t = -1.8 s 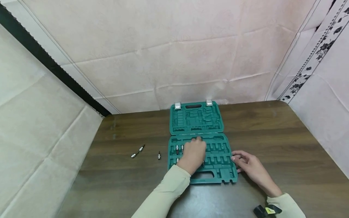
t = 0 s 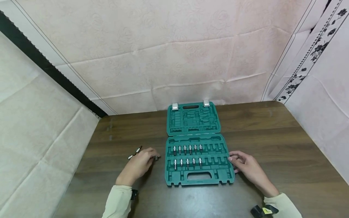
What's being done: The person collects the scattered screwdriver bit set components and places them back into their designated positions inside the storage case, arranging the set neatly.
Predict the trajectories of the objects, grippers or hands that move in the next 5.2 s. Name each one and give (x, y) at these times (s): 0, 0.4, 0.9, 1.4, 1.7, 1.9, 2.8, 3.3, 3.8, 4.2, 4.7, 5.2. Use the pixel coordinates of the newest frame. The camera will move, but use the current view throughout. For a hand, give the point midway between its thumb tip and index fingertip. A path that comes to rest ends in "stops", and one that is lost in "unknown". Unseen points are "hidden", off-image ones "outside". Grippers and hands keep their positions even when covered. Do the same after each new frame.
chrome bit socket: (157, 157) (157, 159) (159, 162) (159, 161) (159, 160) (158, 158) (184, 146) (195, 147) (203, 148) (206, 147) stops
left hand: (155, 158) (155, 161) (158, 165) (158, 164) (159, 163) (157, 161) (184, 147) (196, 148) (202, 152) (205, 149) (206, 151) (202, 146)

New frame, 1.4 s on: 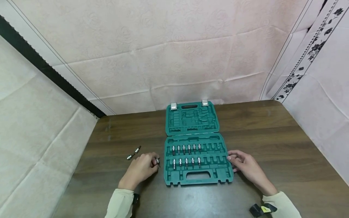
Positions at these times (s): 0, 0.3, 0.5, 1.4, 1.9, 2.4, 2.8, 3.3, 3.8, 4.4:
chrome bit socket: (158, 161) (158, 160) (157, 158) (183, 146) (194, 147) (202, 148) (205, 146) stops
left hand: (157, 164) (158, 163) (156, 161) (183, 146) (195, 147) (201, 151) (204, 149) (205, 150) (200, 146) (171, 142)

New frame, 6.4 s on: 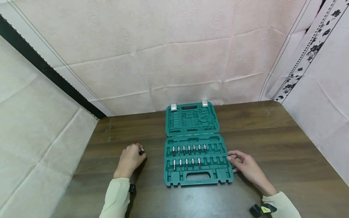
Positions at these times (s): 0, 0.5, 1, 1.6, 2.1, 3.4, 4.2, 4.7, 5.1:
chrome bit socket: (142, 150) (151, 152) (161, 149) (178, 152) (189, 156) (206, 161) stops
left hand: (142, 153) (150, 154) (163, 152) (178, 153) (189, 157) (206, 162) (206, 161) (206, 162) (194, 155)

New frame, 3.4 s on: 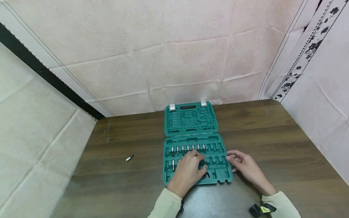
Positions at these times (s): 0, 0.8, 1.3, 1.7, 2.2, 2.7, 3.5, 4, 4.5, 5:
chrome bit socket: (129, 159) (129, 159) (129, 159) (129, 159) (129, 159) (129, 159) (131, 158) (131, 157) (138, 157) (152, 151)
left hand: (205, 162) (205, 161) (205, 162) (192, 155) (155, 149) (129, 157) (132, 158) (131, 159) (138, 160) (152, 153)

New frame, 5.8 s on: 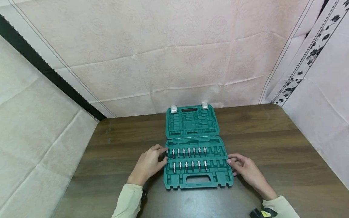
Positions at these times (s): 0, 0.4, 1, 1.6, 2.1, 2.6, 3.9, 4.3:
chrome bit socket: (167, 153) (168, 152) (168, 152) (167, 151) (164, 150) (168, 146) stops
left hand: (167, 154) (167, 154) (167, 155) (168, 153) (167, 154) (167, 160) (162, 135) (164, 126)
right hand: (226, 159) (226, 159) (226, 159) (226, 159) (226, 158) (226, 157) (221, 129) (216, 120)

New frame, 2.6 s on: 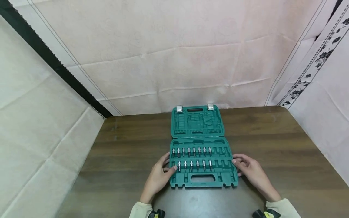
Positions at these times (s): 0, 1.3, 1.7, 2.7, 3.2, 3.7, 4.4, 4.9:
green plastic tool case: (201, 146) (201, 146) (201, 146) (201, 145) (201, 140) (200, 135) (200, 138) (201, 141)
left hand: (172, 158) (167, 134) (170, 125) (172, 122) (171, 119) (169, 118) (171, 122) (169, 127)
right hand: (230, 158) (226, 130) (222, 121) (221, 118) (224, 113) (225, 111) (229, 114) (230, 120)

